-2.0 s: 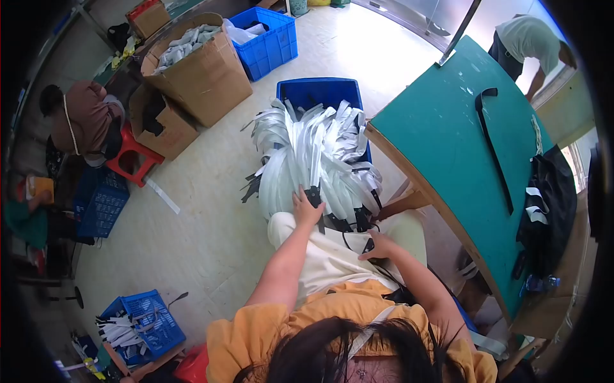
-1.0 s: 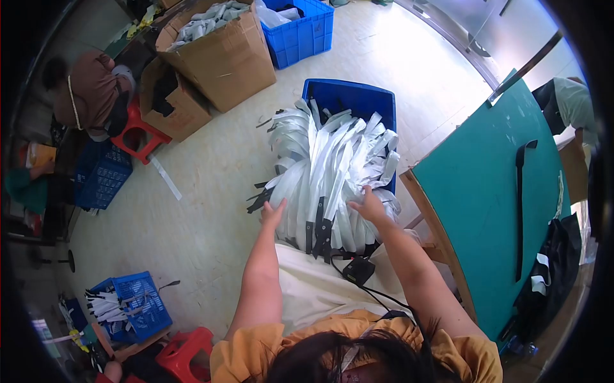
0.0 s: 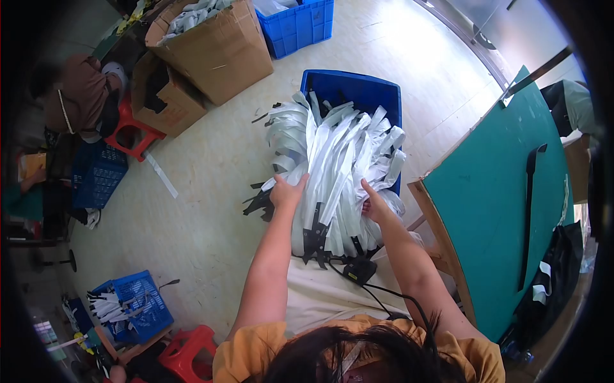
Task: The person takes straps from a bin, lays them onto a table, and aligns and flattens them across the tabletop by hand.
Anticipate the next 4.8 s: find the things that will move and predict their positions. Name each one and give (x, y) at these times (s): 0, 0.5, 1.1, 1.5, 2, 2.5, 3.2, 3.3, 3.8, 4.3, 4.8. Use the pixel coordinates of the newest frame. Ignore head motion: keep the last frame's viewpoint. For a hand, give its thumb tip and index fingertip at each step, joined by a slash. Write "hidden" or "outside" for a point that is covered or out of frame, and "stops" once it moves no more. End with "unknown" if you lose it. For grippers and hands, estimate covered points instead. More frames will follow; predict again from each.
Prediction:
bunch of white straps with black tips: hidden hidden hidden hidden hidden (383, 209) (393, 215) (394, 215) (400, 217) (400, 219) (378, 227)
left hand: (310, 176)/(283, 183) (336, 189)/(312, 180) (340, 222)/(318, 213) (360, 246)/(341, 234) (335, 231)/(336, 231) (374, 277)/(371, 268) (338, 233)/(323, 225) (338, 230)/(327, 222) (358, 234)/(346, 234) (346, 234)/(349, 234) (379, 270)/(380, 262)
right hand: (362, 182)/(356, 193) (349, 186)/(349, 189) (356, 218)/(365, 208) (367, 267)/(369, 266) (379, 267)/(378, 265) (386, 228)/(383, 232) (397, 237)/(395, 243) (400, 236)/(398, 243) (407, 233)/(398, 241) (413, 228)/(399, 243) (387, 243)/(379, 252)

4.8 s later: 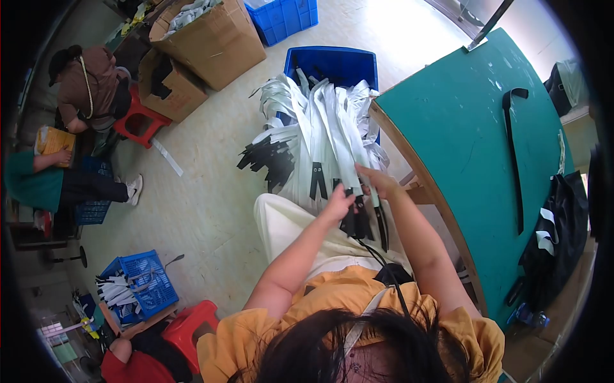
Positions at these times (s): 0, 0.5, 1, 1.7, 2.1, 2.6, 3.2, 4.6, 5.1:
long black strap: (513, 156) (513, 156) (513, 156) (513, 156) (511, 135) (544, 153) (540, 144) stops
bunch of white straps with black tips: (351, 158) (346, 153) (454, 139) (497, 157) stops
left hand: (355, 195)/(355, 188) (330, 147)/(359, 154) (386, 5)/(397, 12) (468, 172)/(468, 137) (462, 179)/(461, 164) unknown
right hand: (357, 166)/(353, 179) (355, 201)/(353, 201) (499, 260)/(497, 258) (506, 256)/(511, 251) (534, 196)/(535, 196) (538, 192)/(544, 190) (350, 185)/(358, 180) (354, 190)/(352, 188) (360, 181)/(359, 177)

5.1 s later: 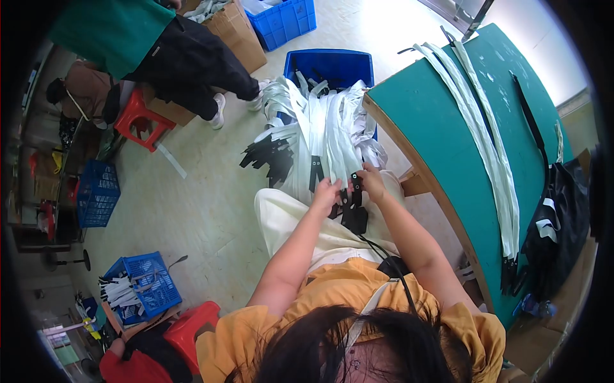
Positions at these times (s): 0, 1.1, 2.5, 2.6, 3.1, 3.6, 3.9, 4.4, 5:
bunch of white straps with black tips: (341, 153) (341, 157) (444, 134) (472, 116) (483, 143) (482, 134) stops
left hand: (340, 178)/(344, 177) (352, 196)/(352, 196) (364, 30)/(374, 31) (413, 7)/(418, 16) (324, 121)/(316, 115) (307, 166)/(289, 163) (297, 173)/(281, 171) (318, 169)/(311, 164) (320, 149)/(308, 148)
right hand: (356, 171)/(355, 168) (366, 217)/(368, 221) (517, 245)/(516, 242) (526, 244)/(524, 241) (510, 234)/(511, 233) (367, 189)/(368, 185) (347, 168)/(350, 170) (335, 183)/(347, 177) (346, 184)/(353, 178)

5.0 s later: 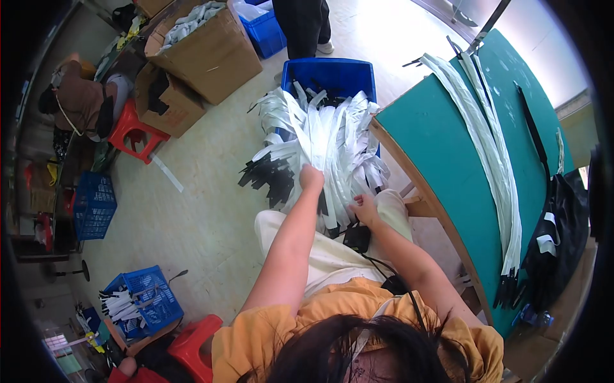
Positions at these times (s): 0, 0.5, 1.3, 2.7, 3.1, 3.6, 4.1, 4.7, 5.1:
bunch of white straps with black tips: (317, 148) (333, 165) (487, 158) (505, 178) hidden hidden hidden hidden hidden
bunch of white straps with black tips: hidden hidden hidden (361, 178) (500, 148) (488, 159) stops
bunch of white straps with black tips: hidden hidden hidden hidden hidden hidden (316, 169) (318, 165) (354, 177)
left hand: (322, 171)/(310, 169) (334, 198)/(350, 206) (432, 89)/(399, 82) (327, 124)/(336, 122) (452, 58)/(447, 67) (310, 193)/(287, 191) (305, 187)/(292, 182) (316, 183)/(308, 180) (351, 156)/(359, 154)
right hand: (350, 206)/(356, 199) (342, 196)/(344, 193) (514, 259)/(513, 257) (391, 235)/(392, 227) (531, 249)/(532, 238) (509, 220)/(511, 217) (382, 260)/(383, 253) (372, 259)/(372, 251) (367, 232)/(368, 230)

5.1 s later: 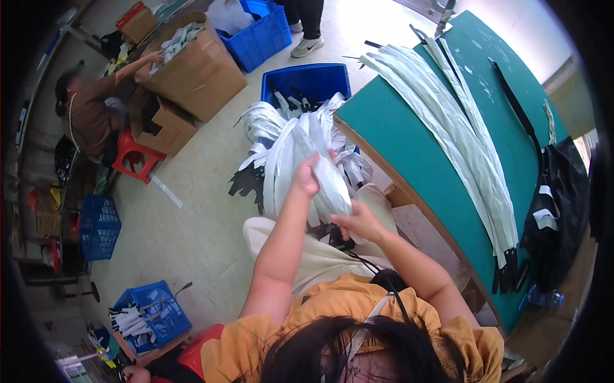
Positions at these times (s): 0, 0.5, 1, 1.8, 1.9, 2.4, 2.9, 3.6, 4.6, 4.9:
bunch of white straps with black tips: (324, 172) (462, 106) (462, 132) (462, 132) (462, 132) (462, 132) hidden hidden hidden hidden
bunch of white straps with black tips: hidden hidden hidden (278, 163) (278, 163) (349, 177) (476, 111) (466, 133) stops
bunch of white straps with black tips: hidden hidden hidden hidden hidden hidden hidden hidden (299, 169) (333, 176)
left hand: (317, 152)/(326, 150) (393, 39)/(395, 52) (288, 197)/(264, 190) (273, 179)/(264, 178) (274, 170)/(274, 172) (299, 129)/(305, 124) (381, 54)/(368, 55) (299, 192)/(278, 186) (292, 159)/(299, 160) (329, 160)/(336, 157)
right hand: (333, 221)/(336, 219) (522, 222)/(522, 213) (444, 195)/(448, 190) (348, 251)/(349, 246) (345, 241)/(347, 235) (406, 238)/(407, 229) (522, 210)/(519, 204) (457, 203)/(462, 191) (352, 224)/(353, 212) (357, 223)/(358, 220)

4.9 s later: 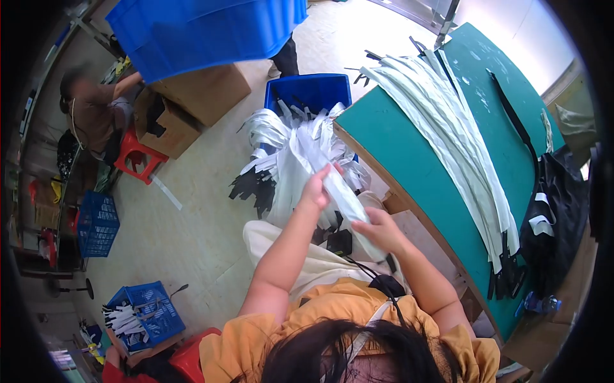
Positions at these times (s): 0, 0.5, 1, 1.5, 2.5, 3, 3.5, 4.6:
bunch of white straps with black tips: (331, 182) (460, 135) (460, 141) (460, 142) (460, 142) (460, 142) (460, 142) hidden
bunch of white straps with black tips: hidden hidden hidden hidden (301, 174) (305, 179) (320, 167) (469, 146)
left hand: (328, 165)/(335, 162) (377, 34)/(388, 36) (318, 148)/(311, 144) outside (296, 198)/(288, 199) (308, 209)/(303, 210) (335, 193)/(339, 191) (387, 180)/(388, 173)
right hand: (352, 224)/(354, 222) (519, 267)/(519, 256) (511, 236)/(516, 230) (340, 250)/(342, 247) (341, 240)/(342, 239) (342, 239)/(342, 238) (332, 207)/(333, 205) (510, 243)/(507, 233)

